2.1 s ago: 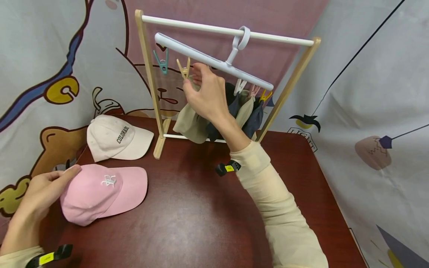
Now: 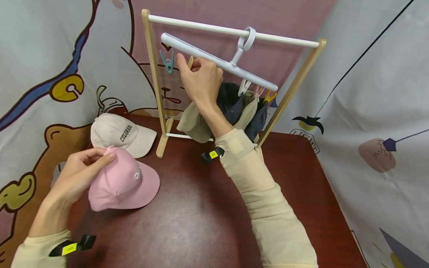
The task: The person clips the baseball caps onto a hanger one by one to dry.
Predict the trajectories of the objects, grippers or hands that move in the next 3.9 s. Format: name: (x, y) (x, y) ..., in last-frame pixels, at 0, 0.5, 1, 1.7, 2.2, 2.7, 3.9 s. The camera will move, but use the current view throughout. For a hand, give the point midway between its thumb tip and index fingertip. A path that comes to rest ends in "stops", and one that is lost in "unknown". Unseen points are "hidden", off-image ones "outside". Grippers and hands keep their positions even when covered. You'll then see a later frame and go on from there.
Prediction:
pink baseball cap: (123, 180) (131, 173) (145, 162) (164, 144) (175, 137) (183, 133) (185, 134)
white hanger with colored clips: (224, 65) (226, 67) (227, 68) (228, 71) (227, 73) stops
left hand: (119, 158) (132, 151) (145, 137) (166, 118) (181, 111) (190, 109) (193, 113)
right hand: (187, 63) (188, 67) (190, 68) (190, 74) (189, 81) (189, 84) (188, 90)

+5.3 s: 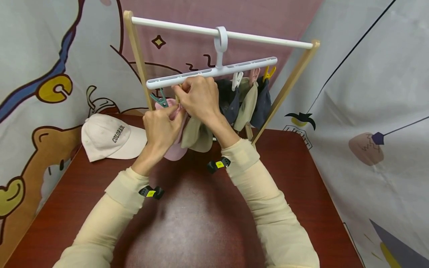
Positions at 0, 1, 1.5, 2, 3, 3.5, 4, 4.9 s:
pink baseball cap: (178, 134) (178, 134) (179, 132) (183, 125) (176, 124) (173, 123) (169, 116) (163, 115)
left hand: (187, 111) (181, 110) (186, 114) (171, 122) (125, 139) (114, 141) (102, 137) (93, 121)
right hand: (181, 91) (183, 93) (184, 92) (191, 91) (187, 88) (186, 86) (192, 90) (164, 97)

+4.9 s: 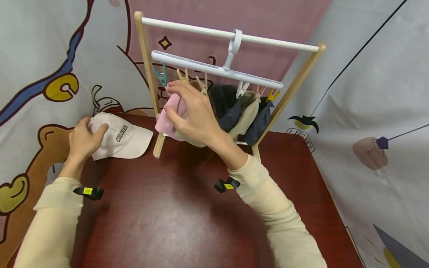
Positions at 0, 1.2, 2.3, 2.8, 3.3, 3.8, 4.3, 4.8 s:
pink baseball cap: (169, 115) (161, 114) (180, 132) stops
cream Colorado baseball cap: (119, 136) (120, 142) (118, 145) (118, 146) (111, 148) (128, 147) (139, 147) (149, 145)
left hand: (98, 120) (100, 124) (101, 127) (106, 125) (109, 120) (124, 119) (138, 119) (147, 118)
right hand: (170, 98) (164, 71) (158, 62) (160, 58) (160, 64) (158, 71) (155, 72) (157, 80)

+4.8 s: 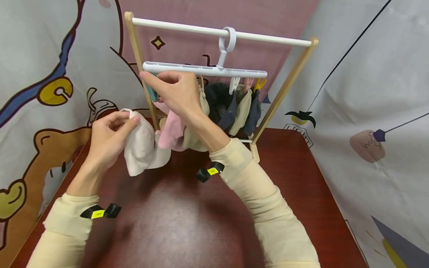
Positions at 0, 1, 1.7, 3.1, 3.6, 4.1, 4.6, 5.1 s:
cream Colorado baseball cap: (143, 146) (152, 144) (157, 145) (158, 143) (158, 142) (159, 140) (166, 134) (169, 128)
white hanger with colored clips: (211, 71) (219, 71) (220, 70) (218, 67) (219, 67) (233, 64) stops
left hand: (142, 119) (152, 114) (158, 118) (163, 117) (164, 115) (166, 113) (174, 109) (178, 104)
right hand: (149, 81) (160, 97) (161, 99) (163, 103) (164, 105) (180, 104) (211, 116) (223, 127)

